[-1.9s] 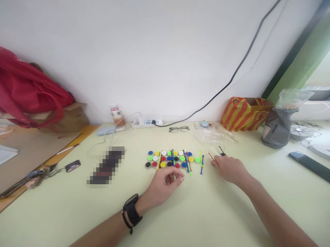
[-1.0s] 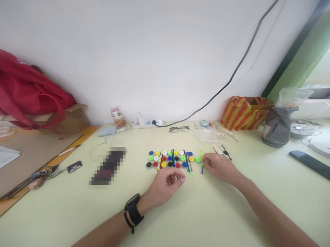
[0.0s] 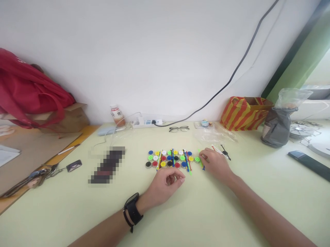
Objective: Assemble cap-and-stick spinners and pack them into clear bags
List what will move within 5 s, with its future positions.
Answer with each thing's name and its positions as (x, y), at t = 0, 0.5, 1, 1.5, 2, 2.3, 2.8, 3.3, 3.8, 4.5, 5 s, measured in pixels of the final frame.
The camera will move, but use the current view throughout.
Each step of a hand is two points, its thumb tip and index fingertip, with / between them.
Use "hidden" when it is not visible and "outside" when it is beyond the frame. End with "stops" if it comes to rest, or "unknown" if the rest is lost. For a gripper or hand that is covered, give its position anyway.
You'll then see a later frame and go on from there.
green plastic stick: (201, 163) (204, 150) (202, 154) (199, 158) (186, 179) (191, 161) (188, 167) (186, 169) (176, 173) (179, 174) (181, 174)
green round cap: (197, 159) (197, 159) (197, 159) (197, 160) (183, 176) (179, 171) (180, 169) (178, 169) (178, 170) (179, 171) (180, 175)
left hand: (184, 180)/(184, 182) (184, 181)/(184, 183) (184, 180)/(184, 183) (184, 179)/(184, 180) (186, 177)/(188, 173) (183, 176)/(183, 169) (181, 172)/(184, 166) (183, 176)/(183, 168) (180, 176)/(183, 168) (181, 176)/(184, 170) (183, 180)/(183, 177)
right hand: (202, 156)/(201, 159) (206, 150)/(205, 152) (200, 159)/(199, 157) (202, 160)/(199, 160) (187, 180)/(182, 179) (195, 165)/(188, 172) (191, 165)/(190, 167) (189, 169)/(185, 170) (189, 170)/(185, 170) (187, 172)/(185, 174) (188, 172)/(187, 174)

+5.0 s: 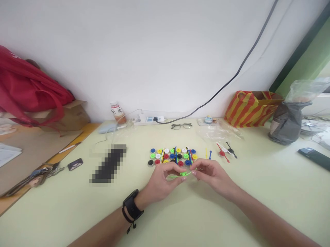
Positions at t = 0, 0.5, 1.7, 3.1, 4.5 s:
green plastic stick: (186, 174) (131, 137) (179, 171) (195, 174) hidden
green round cap: (184, 174) (131, 138) (179, 167) (192, 172) hidden
left hand: (188, 180)/(187, 176) (135, 137)/(134, 135) (180, 167)/(181, 161) (188, 181)/(188, 167) (191, 186)/(190, 186)
right hand: (192, 172)/(192, 173) (194, 165)/(191, 163) (194, 171)/(187, 162) (195, 170)/(199, 177) (214, 155)/(210, 158)

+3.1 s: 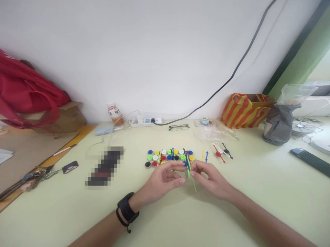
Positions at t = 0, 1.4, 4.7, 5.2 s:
yellow plastic stick: (203, 156) (203, 156) (209, 158) (205, 158)
left hand: (185, 182)/(185, 169) (188, 187)/(187, 187) unknown
right hand: (192, 172)/(196, 178) (211, 156)/(207, 159) (210, 157)/(203, 158) (204, 159)/(198, 158)

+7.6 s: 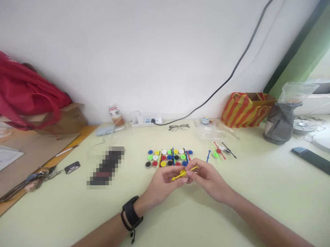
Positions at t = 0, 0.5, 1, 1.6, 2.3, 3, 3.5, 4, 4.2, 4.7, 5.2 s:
yellow plastic stick: (185, 173) (185, 172) (187, 174) (186, 176) (185, 176) (208, 159) (213, 158) stops
yellow round cap: (183, 173) (182, 173) (182, 177) (184, 173) (185, 172) (208, 158) (212, 159) hidden hidden hidden hidden
blue plastic stick: (208, 157) (208, 157) (208, 157) (208, 157) (208, 157) (208, 157) (208, 157) (201, 153) (200, 153) (197, 155) (202, 155)
blue round cap: (190, 152) (190, 152) (190, 152) (190, 152) (190, 152) (190, 152) (190, 152) (190, 152) (190, 152) (190, 152) (199, 156)
left hand: (188, 180)/(191, 171) (186, 179)/(188, 170) (186, 181)/(185, 179) (184, 176)/(183, 169) (184, 176)/(182, 171) (186, 179)/(186, 177) (186, 180)/(185, 182) stops
right hand: (188, 172)/(187, 174) (187, 173)/(188, 176) (186, 176)/(188, 173) (194, 165)/(190, 161) (188, 175)/(192, 181) (210, 164)/(216, 169) (214, 157)/(210, 158) (208, 153)/(206, 156) (206, 155)/(202, 156) (204, 157)/(197, 156) (213, 155)/(207, 157)

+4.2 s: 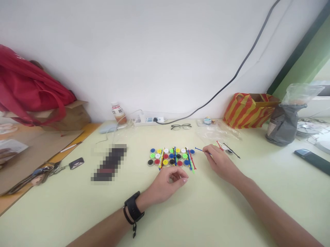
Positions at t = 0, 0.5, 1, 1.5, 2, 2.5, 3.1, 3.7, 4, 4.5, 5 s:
blue plastic stick: (203, 151) (200, 153) (206, 153) (201, 156) (191, 169) (193, 159) (191, 168) (188, 168) (189, 170) (186, 176) (187, 172)
blue round cap: (192, 152) (192, 152) (200, 155) (200, 159) (186, 171) (183, 170) (184, 170) (183, 171) (185, 174) (186, 172) (185, 169)
left hand: (188, 180)/(187, 182) (188, 180)/(187, 182) (188, 180)/(187, 182) (188, 180)/(187, 183) (187, 170)/(189, 167) (186, 173)/(187, 168) (187, 176)/(188, 168) (186, 178)/(188, 170) (188, 179)/(188, 174) (186, 175)/(187, 169) (185, 172)/(183, 166)
right hand: (207, 154)/(204, 155) (206, 156)/(198, 155) (215, 155)/(208, 156) (202, 159)/(201, 159) (193, 171)/(189, 171) (196, 163)/(195, 167) (189, 171)/(186, 172) (190, 170)/(191, 170) (190, 169)/(191, 168) (193, 165)/(192, 156) (196, 166)/(193, 150)

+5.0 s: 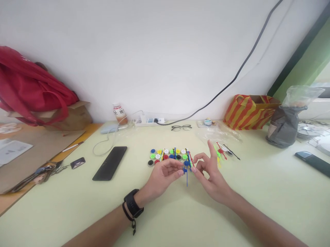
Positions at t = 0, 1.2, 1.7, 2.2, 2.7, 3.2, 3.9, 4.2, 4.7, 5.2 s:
green plastic stick: (219, 155) (219, 155) (219, 155) (217, 158) (215, 161) (214, 163) stops
green round cap: (218, 156) (218, 156) (218, 156) (216, 158) (215, 161) stops
yellow plastic stick: (219, 161) (219, 161) (219, 161) (217, 167) (215, 174) (217, 168) (220, 168) stops
yellow round cap: (218, 160) (218, 160) (218, 160) (218, 162) (218, 165) (217, 167) (220, 168) stops
blue plastic stick: (187, 173) (205, 159) (204, 156) (201, 156) (205, 153) (203, 156) (201, 153) stops
blue round cap: (186, 170) (204, 158) (203, 156) (200, 156) (204, 155) (202, 156) (201, 154) stops
red spinner: (221, 151) (221, 151) (221, 151) (209, 158) (211, 158) (213, 158) (211, 157) (216, 158) stops
white spinner: (225, 148) (225, 148) (225, 148) (209, 153) stops
black spinner: (231, 152) (231, 152) (230, 149) (222, 153) (213, 156) (218, 158) stops
clear plastic bag: (211, 134) (211, 134) (211, 134) (211, 134) (211, 134) (211, 134) (211, 134) (211, 134) (214, 132) (186, 132)
left hand: (185, 172)/(184, 167) (154, 147)/(151, 136) (149, 146)/(145, 136) (172, 168)/(171, 171) (172, 168)/(171, 172) (172, 169)/(172, 173) (172, 170)/(173, 173) (173, 168)/(173, 173) (180, 138)/(178, 124) (174, 127)/(171, 123)
right hand: (196, 167)/(194, 151) (205, 160)/(209, 163) (223, 148)/(225, 147) (201, 159)/(203, 150) (208, 160)/(203, 154) (214, 172)/(208, 148) (207, 166)/(204, 152) (214, 148)/(211, 147) (212, 128)/(212, 123) (199, 131)/(199, 131)

